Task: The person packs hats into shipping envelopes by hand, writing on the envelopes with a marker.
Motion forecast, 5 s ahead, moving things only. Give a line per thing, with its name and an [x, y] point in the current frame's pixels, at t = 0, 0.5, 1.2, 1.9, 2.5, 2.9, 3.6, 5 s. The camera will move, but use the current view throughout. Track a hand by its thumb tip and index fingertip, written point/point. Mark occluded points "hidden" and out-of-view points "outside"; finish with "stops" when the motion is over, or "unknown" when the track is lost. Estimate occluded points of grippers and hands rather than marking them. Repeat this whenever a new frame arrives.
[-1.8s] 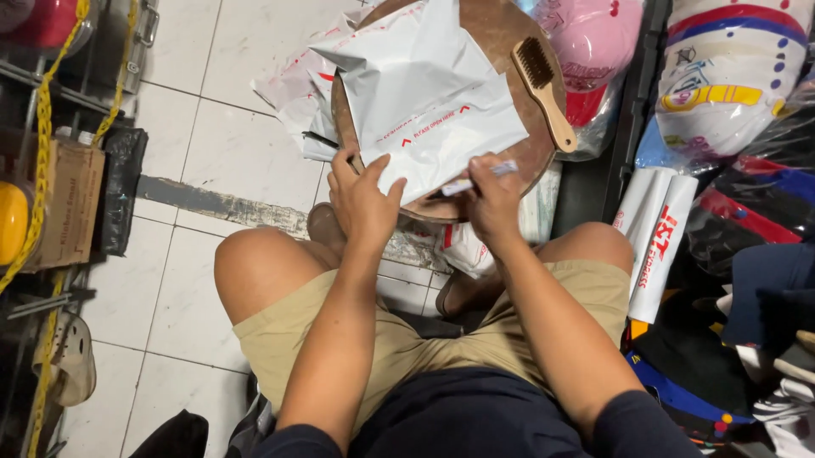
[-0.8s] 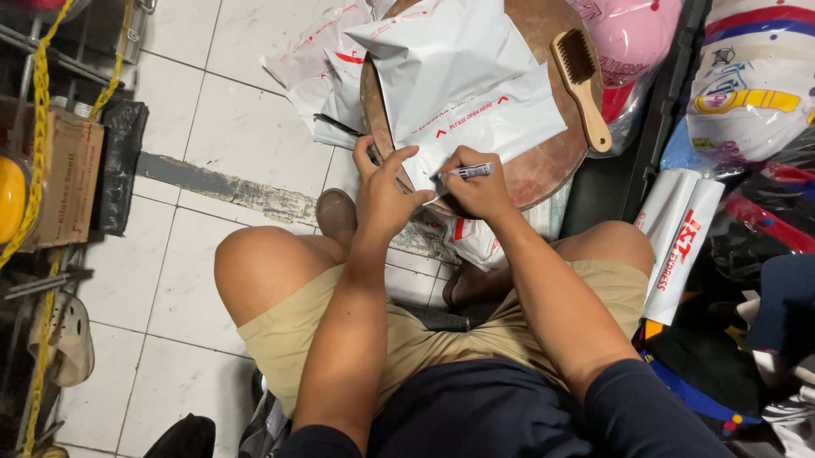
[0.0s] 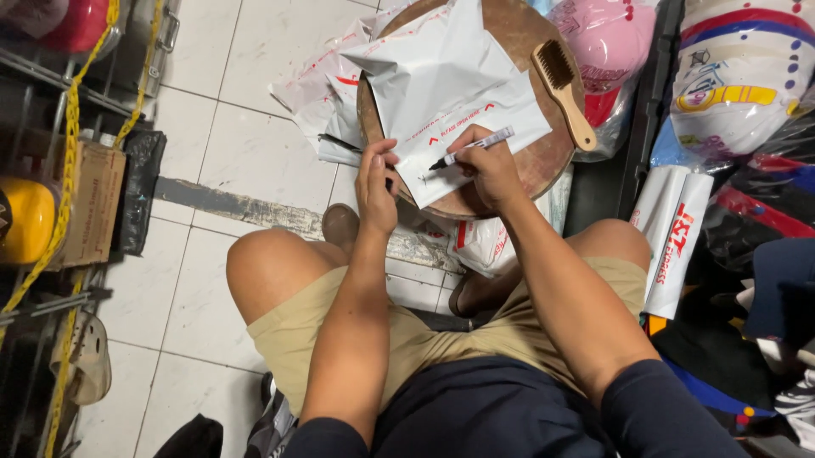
black-capped marker: [472, 148] [445, 167] [434, 180] [331, 134] [263, 104] [329, 142] [473, 129] [476, 128]
sealed white shipping envelope: [443, 95] [443, 95] [443, 95] [385, 103] [312, 100] [365, 110] stops
bunch of white J&T envelopes: [670, 239] [670, 239] [670, 239] [670, 239] [670, 239] [670, 239] [670, 239] [674, 205]
left hand: [380, 156]/[395, 139] [413, 172]/[432, 146] [442, 184]/[441, 171] [339, 106]/[326, 103] [296, 117]/[284, 114] [323, 139]/[334, 157] [453, 155]/[456, 147] [457, 155]/[459, 151]
right hand: [458, 153]/[451, 150] [431, 183]/[428, 177] [448, 230]/[455, 209] [486, 280]/[487, 271] [488, 283]/[489, 274] [488, 280]/[491, 271] [565, 248]/[562, 240] [651, 251]/[671, 249]

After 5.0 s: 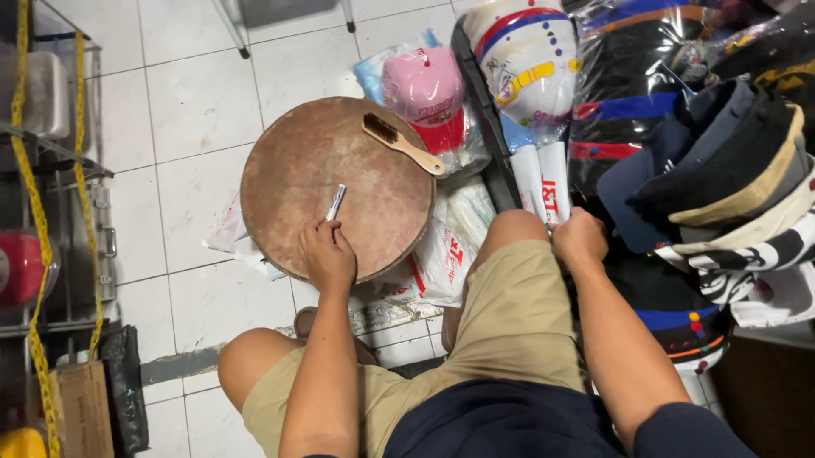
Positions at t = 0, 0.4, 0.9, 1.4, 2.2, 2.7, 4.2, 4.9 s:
white J&T envelope with black flap: hidden hidden [537, 168] [509, 204] [522, 263] [529, 262] [476, 270] [326, 239]
bunch of white J&T envelopes: [544, 184] [543, 183] [539, 175] [519, 201] [546, 260] [564, 260] [512, 215] [530, 219]
left hand: [339, 231]/[339, 227] [339, 233]/[340, 229] [348, 232]/[331, 223] [405, 253]/[389, 236] [489, 269]/[471, 271] [472, 252]/[477, 248] [402, 259]/[401, 252] [234, 247]/[231, 243]
right hand: [554, 228]/[571, 217] [567, 211]/[569, 216] [559, 206]/[563, 208] [558, 206]/[559, 197] [528, 243]/[527, 230] [528, 266]/[527, 262] [526, 232]/[539, 223] [571, 225]/[573, 216]

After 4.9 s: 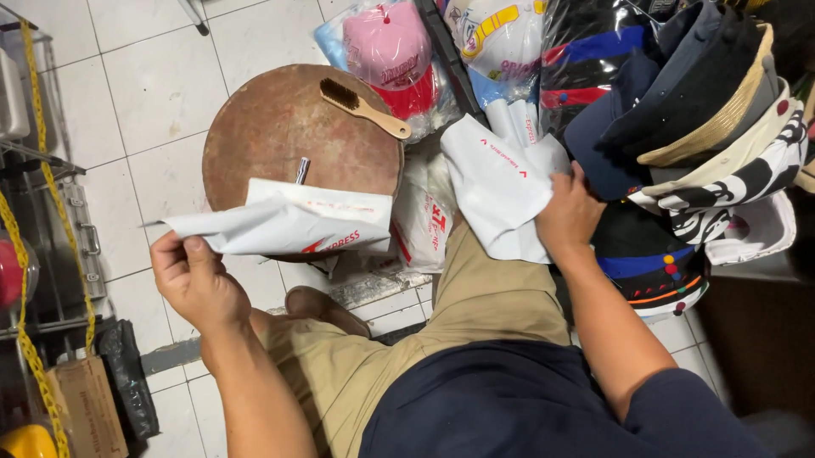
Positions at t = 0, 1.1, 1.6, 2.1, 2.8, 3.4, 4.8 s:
white J&T envelope with black flap: [290, 221] [317, 240] [316, 238] [313, 237] [315, 241] [334, 275] [263, 173]
bunch of white J&T envelopes: [503, 184] [528, 187] [534, 132] [525, 143] [524, 138] [524, 157] [524, 157]
left hand: [191, 237]/[188, 233] [234, 267]/[233, 264] [233, 271]/[233, 269] [239, 268]/[238, 265] [247, 273]/[245, 268] [299, 291]/[298, 285] [307, 231]/[287, 209]
right hand: [548, 188]/[549, 178] [468, 206]/[500, 178] [545, 188]/[535, 173] [533, 198]/[533, 186] [525, 173]/[530, 167] [360, 296]/[347, 255] [344, 250]/[336, 243]

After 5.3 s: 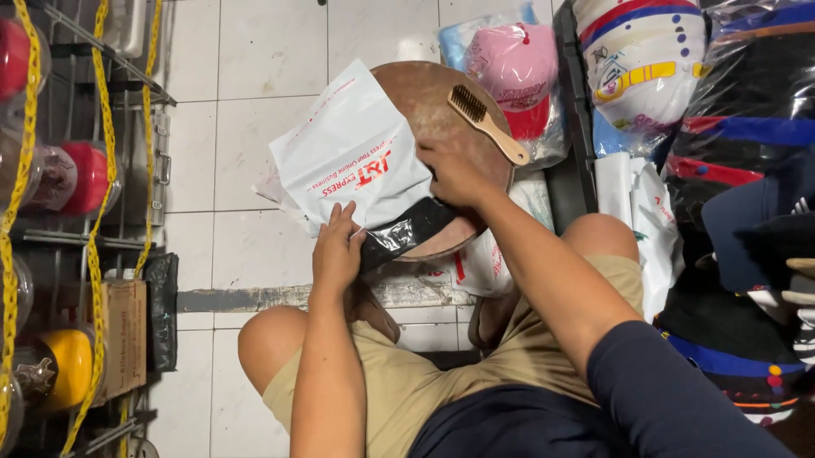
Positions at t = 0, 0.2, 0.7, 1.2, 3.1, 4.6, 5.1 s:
white J&T envelope with black flap: [357, 168] [353, 165] [374, 174] [371, 178] [361, 185] [374, 163] [369, 164]
left hand: [364, 233]/[361, 234] [367, 237]/[363, 237] [401, 241]/[390, 229] [404, 236]/[387, 229] [398, 238]/[383, 227] [398, 253]/[397, 242] [404, 235]/[397, 232]
right hand: [421, 186]/[408, 158] [406, 196]/[403, 182] [469, 170]/[480, 154] [540, 276]/[536, 271] outside [562, 242]/[554, 218] [543, 240]/[539, 218]

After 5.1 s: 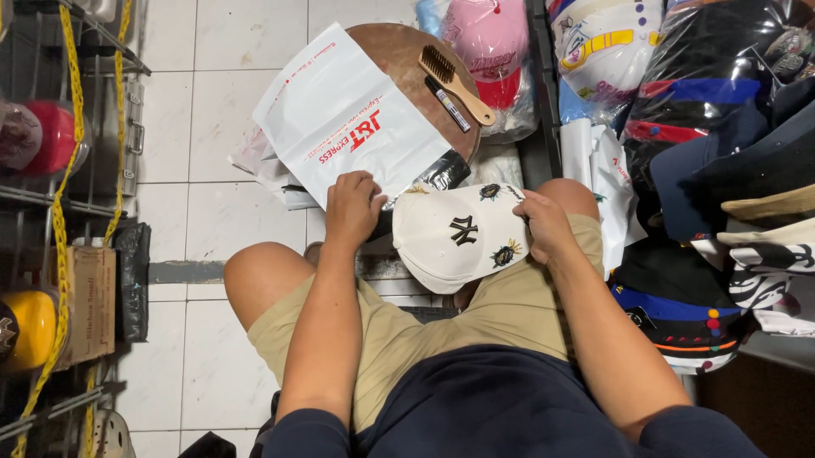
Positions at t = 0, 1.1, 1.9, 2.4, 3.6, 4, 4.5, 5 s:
white J&T envelope with black flap: [353, 127] [347, 124] [344, 115] [346, 115] [350, 175] [349, 168] [384, 138] [382, 136]
white NY baseball cap: [461, 234] [438, 201] [415, 192] [416, 189] [427, 196] [420, 182] hidden hidden
left hand: [385, 198]/[378, 195] [377, 180]/[389, 175] [344, 204]/[337, 196] [346, 207]/[333, 193] [436, 151]/[413, 105] [388, 127]/[398, 130] [461, 204]/[435, 179] [417, 244]/[419, 219]
right hand: [515, 208]/[513, 190] [481, 195]/[482, 171] [460, 190]/[450, 179] [460, 189]/[451, 180] [429, 200]/[430, 172] [425, 210]/[421, 181] [439, 212]/[429, 196] [453, 218]/[443, 211]

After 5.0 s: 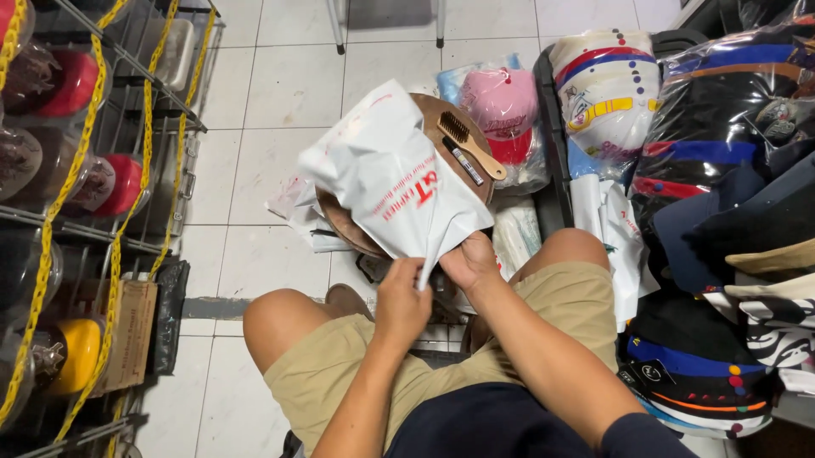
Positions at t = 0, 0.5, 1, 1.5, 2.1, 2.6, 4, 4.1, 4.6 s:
white J&T envelope with black flap: [397, 184] [404, 185] [431, 223] [406, 193] [402, 200] [392, 192] [392, 184] stops
left hand: [425, 289]/[427, 265] [471, 235]/[470, 236] [394, 255]/[367, 263] [376, 249]/[363, 245] [375, 247]/[356, 245] [407, 247]/[402, 224] [412, 256]/[389, 228] [388, 259]/[368, 231] [365, 259]/[339, 251]
right hand: [463, 263]/[454, 255] [463, 263]/[456, 260] [433, 263]/[427, 265] [432, 276]/[428, 283] [463, 226]/[480, 223] [454, 226]/[448, 213] [437, 246]/[440, 218] [447, 244]/[454, 217] [484, 234]/[489, 232]

